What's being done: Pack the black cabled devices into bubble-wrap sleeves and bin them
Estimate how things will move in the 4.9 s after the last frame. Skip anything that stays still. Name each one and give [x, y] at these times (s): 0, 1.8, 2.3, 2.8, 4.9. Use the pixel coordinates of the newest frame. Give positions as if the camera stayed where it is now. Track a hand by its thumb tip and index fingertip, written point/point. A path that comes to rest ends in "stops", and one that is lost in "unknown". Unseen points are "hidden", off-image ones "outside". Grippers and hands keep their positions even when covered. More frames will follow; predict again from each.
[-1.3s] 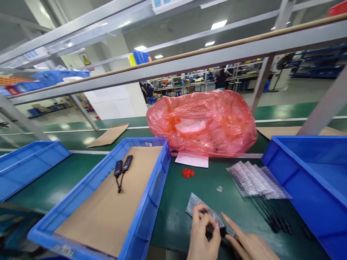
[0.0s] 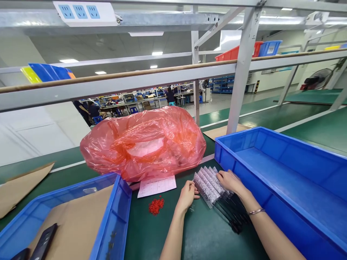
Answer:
black cabled device: [44, 242] [44, 242] [8, 245] outside outside

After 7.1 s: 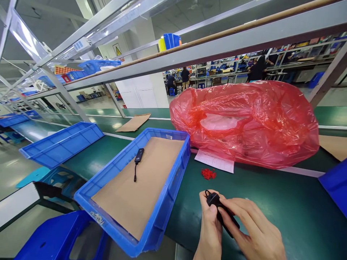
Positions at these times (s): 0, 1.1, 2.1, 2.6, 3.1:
black cabled device: [222, 213] [242, 177] [261, 172] stops
left hand: [213, 202]/[219, 198] [224, 160]/[227, 163] [216, 139]/[220, 139] [218, 137]/[222, 138] [220, 120]/[219, 117]
right hand: [224, 211]/[219, 204] [254, 191]/[252, 202] [277, 182]/[271, 200] [277, 182]/[268, 197] [273, 184]/[270, 200]

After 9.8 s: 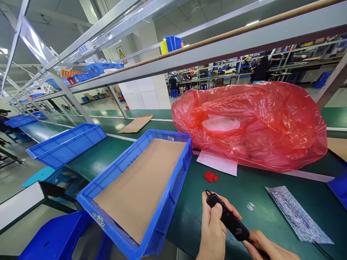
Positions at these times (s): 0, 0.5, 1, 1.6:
left hand: [218, 200]/[222, 204] [218, 200]/[223, 206] [219, 205]/[219, 204] [208, 189]/[222, 195]

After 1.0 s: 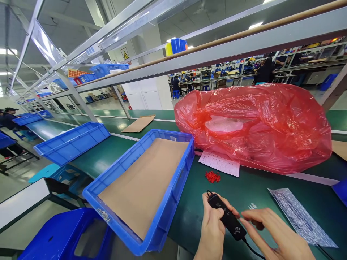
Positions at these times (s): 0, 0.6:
left hand: [221, 203]/[221, 203] [211, 188]/[224, 194]

